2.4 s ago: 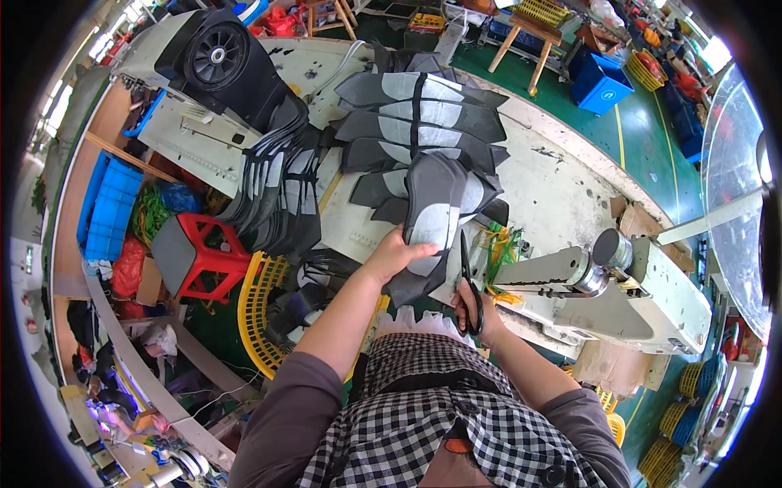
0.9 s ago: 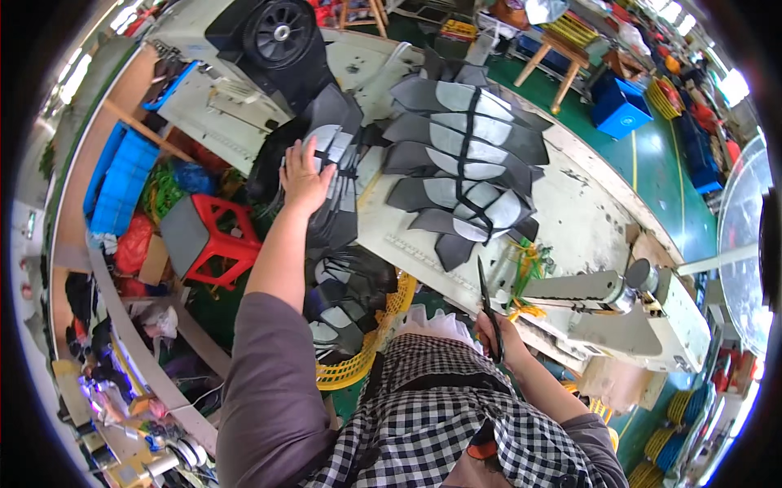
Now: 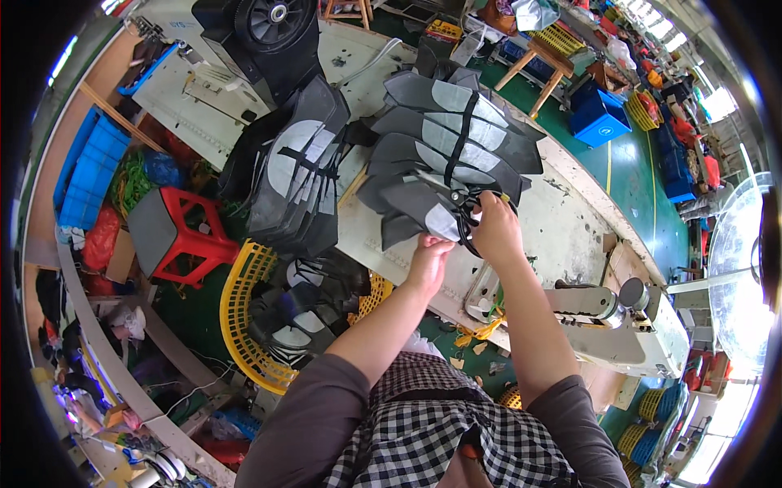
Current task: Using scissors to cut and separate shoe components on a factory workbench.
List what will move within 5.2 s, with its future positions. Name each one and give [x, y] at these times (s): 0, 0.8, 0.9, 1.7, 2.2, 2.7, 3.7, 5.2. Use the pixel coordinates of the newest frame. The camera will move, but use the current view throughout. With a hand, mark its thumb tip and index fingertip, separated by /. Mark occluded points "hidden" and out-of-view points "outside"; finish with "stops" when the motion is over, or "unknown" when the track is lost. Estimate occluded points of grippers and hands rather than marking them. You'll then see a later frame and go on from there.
black-handled scissors: [459, 203] [425, 247] [431, 249] [454, 262] [480, 245] [448, 291] [435, 318] [445, 316]
stack of black and grey shoe pieces: hidden hidden hidden [412, 295] [377, 285] [377, 297] [373, 302] [382, 295]
chain of linked shoe pieces: [458, 144] [458, 177] [457, 182] [451, 186] [453, 178] [443, 193] [445, 199] [441, 192]
left hand: [449, 244]/[441, 229] [407, 300]/[398, 291] [404, 300]/[399, 288] [420, 288]/[421, 284] [380, 273]/[378, 263] [378, 289]/[381, 283] [372, 300]/[379, 289] [383, 291]/[385, 286]
right hand: [480, 221]/[484, 211] [429, 267]/[445, 258] [436, 272]/[447, 261] [464, 282]/[477, 269] [480, 265]/[491, 252] [448, 309]/[464, 291] [425, 314]/[429, 340] [443, 306]/[447, 335]

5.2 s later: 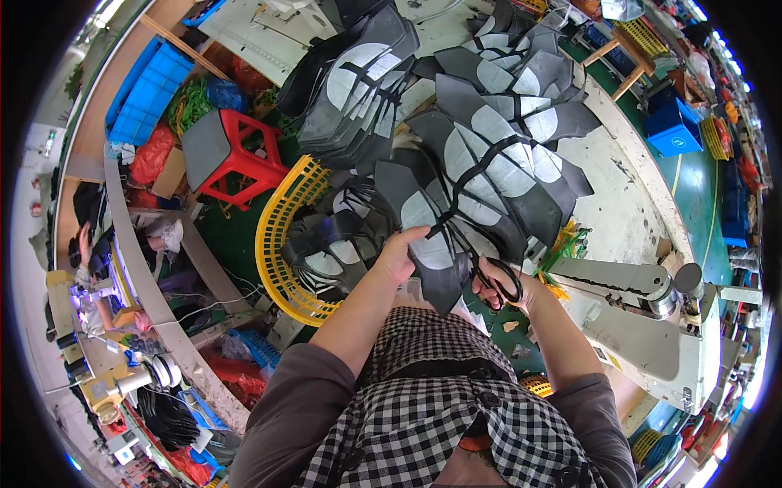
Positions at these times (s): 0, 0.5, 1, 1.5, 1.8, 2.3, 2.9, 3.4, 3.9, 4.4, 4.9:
black-handled scissors: [484, 268] [472, 271] [498, 241] [474, 280] [466, 282] [482, 272] [486, 278] [473, 273] [486, 269] [481, 286] [471, 271]
stack of black and grey shoe pieces: [424, 232] [424, 240] [423, 229] [420, 239] [420, 241] [427, 239] [413, 236] [410, 237] [433, 243] [406, 248] [399, 252]
left hand: [425, 228]/[429, 224] [426, 241]/[438, 234] [421, 235]/[426, 218] [408, 234]/[422, 229] [411, 235]/[424, 228] [427, 239]/[432, 227] [400, 227]/[415, 219] [398, 232]/[414, 225] [430, 237]/[436, 228] [393, 245]/[409, 230] [376, 241]/[402, 233]
right hand: [484, 255]/[481, 290] [464, 264]/[468, 288] [497, 242]/[490, 271] [476, 272]/[464, 304] [469, 267]/[457, 301] [485, 268]/[479, 299] [498, 272]/[475, 311] [483, 265]/[458, 306] [473, 271]/[489, 281] [479, 286]/[475, 311] [478, 266]/[468, 304]

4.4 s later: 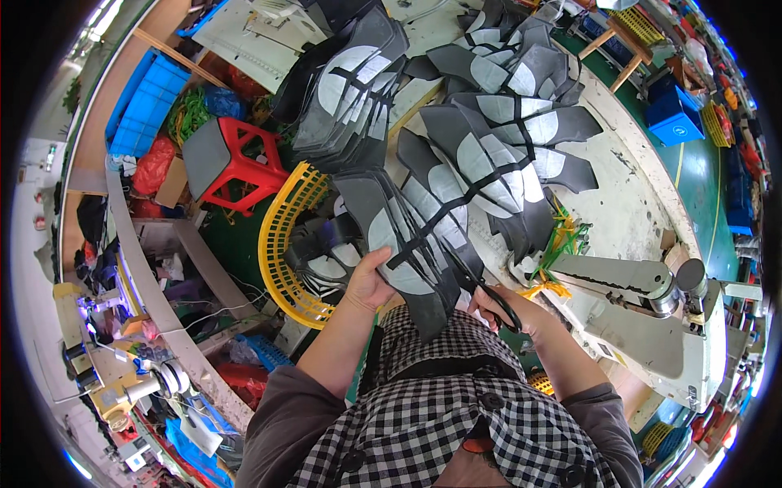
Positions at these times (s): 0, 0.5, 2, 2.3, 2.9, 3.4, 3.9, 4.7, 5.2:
black-handled scissors: [479, 287] [468, 271] [488, 274] [483, 255] [513, 252] [515, 261] [486, 279] [500, 259] [498, 242]
stack of black and grey shoe pieces: [402, 251] [395, 256] [401, 249] [423, 235] [452, 213] [448, 217] [411, 247] [434, 221] [422, 220]
chain of linked shoe pieces: [507, 134] [505, 140] [512, 141] [516, 133] [517, 118] [523, 120] [520, 144] [518, 129] [521, 123]
left hand: [388, 250]/[404, 233] [372, 245]/[398, 236] [390, 243]/[406, 230] [421, 237]/[428, 222] [445, 206]/[450, 196] [444, 208]/[453, 200] [392, 229]/[411, 228] [432, 217]/[431, 211] [414, 213]/[430, 209]
right hand: [477, 287]/[475, 311] [474, 266]/[468, 305] [475, 274]/[490, 287] [471, 249]/[477, 275] [503, 249]/[505, 273] [506, 259]/[505, 285] [478, 268]/[475, 301] [494, 247]/[495, 283] [501, 235]/[483, 269]

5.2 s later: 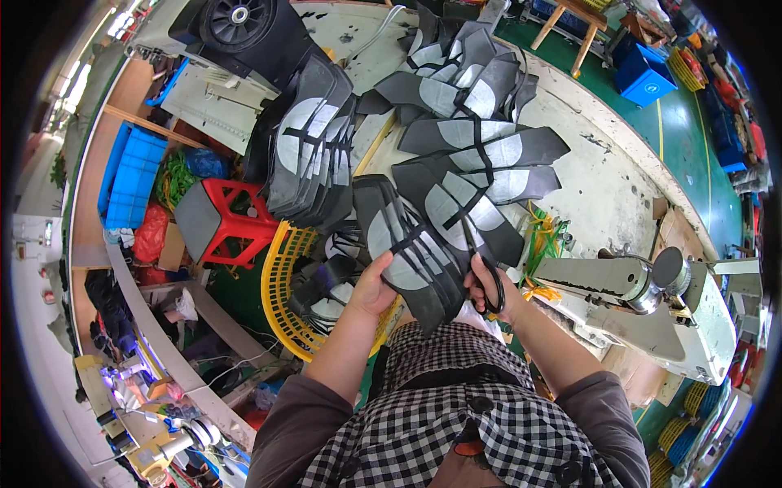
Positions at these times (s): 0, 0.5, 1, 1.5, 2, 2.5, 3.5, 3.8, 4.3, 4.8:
black-handled scissors: [478, 260] [481, 260] [503, 240] [496, 247] [490, 246] [467, 255] [515, 256] [516, 284] [487, 283] [504, 210]
stack of black and grey shoe pieces: [403, 251] [412, 232] [433, 225] [434, 219] [438, 259] [312, 150] [290, 124] stops
stack of black and grey shoe pieces: hidden hidden hidden hidden hidden hidden hidden [456, 197] [400, 226] [388, 246]
chain of linked shoe pieces: [477, 137] [474, 135] [473, 125] [472, 122] [469, 115] [469, 115] [469, 115] [463, 108] [459, 114] [465, 106]
left hand: [390, 250]/[407, 241] [400, 227]/[420, 223] [421, 223]/[444, 218] [425, 218]/[443, 213] [431, 269]/[437, 247] [304, 179]/[292, 122] [469, 194]/[486, 210] [459, 181]/[457, 184] [419, 228]/[419, 218] [422, 280]/[417, 261]
right hand: [477, 254]/[469, 288] [473, 249]/[475, 282] [492, 229]/[494, 264] [480, 238]/[497, 265] [470, 251]/[482, 256] [450, 266]/[449, 260] [501, 260]/[499, 266] [497, 293]/[500, 293] [467, 297]/[479, 291] [486, 228]/[504, 224]

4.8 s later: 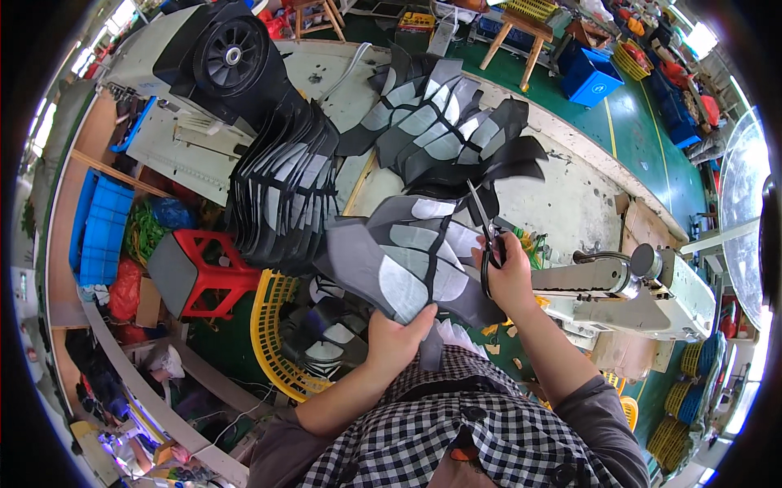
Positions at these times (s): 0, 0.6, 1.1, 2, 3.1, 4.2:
black-handled scissors: [490, 235] [413, 189] [455, 320] [476, 296] [450, 305] [494, 271]
stack of black and grey shoe pieces: [393, 284] [388, 287] [389, 293] [405, 272] [402, 292] [431, 265]
chain of linked shoe pieces: [450, 146] [437, 152] [430, 162] [429, 152] [446, 158] [444, 152]
left hand: [431, 310]/[422, 294] [401, 291]/[390, 279] [399, 292]/[392, 285] [404, 271]/[406, 277] [394, 279]/[395, 272] [433, 259]/[438, 252]
right hand: [476, 254]/[492, 247] [422, 210]/[428, 202] [445, 326]/[458, 328] [459, 294]/[474, 301] [444, 298]/[448, 325] [481, 266]/[486, 288]

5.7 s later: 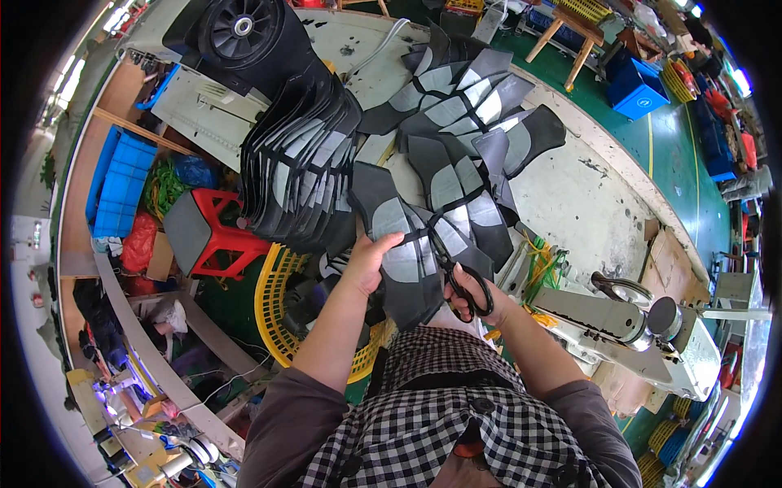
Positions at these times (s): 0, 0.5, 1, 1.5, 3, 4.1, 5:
black-handled scissors: [453, 273] [483, 270] [470, 269] [459, 266] [520, 244] [492, 246] [465, 280]
stack of black and grey shoe pieces: [397, 242] [433, 243] [414, 227] [414, 227] [469, 198] [435, 197] [285, 138]
chain of linked shoe pieces: [464, 134] [466, 132] [467, 128] [465, 126] [467, 100] stops
left hand: [399, 239]/[398, 223] [436, 230]/[445, 231] [417, 226]/[416, 210] [408, 222]/[414, 209] [466, 191]/[477, 186] [438, 211]/[444, 182] [293, 140]/[268, 114]
right hand: [458, 266]/[450, 301] [468, 259]/[475, 283] [466, 261]/[462, 293] [464, 255]/[452, 293] [512, 233]/[505, 260] [475, 233]/[476, 262] [453, 286]/[455, 303]

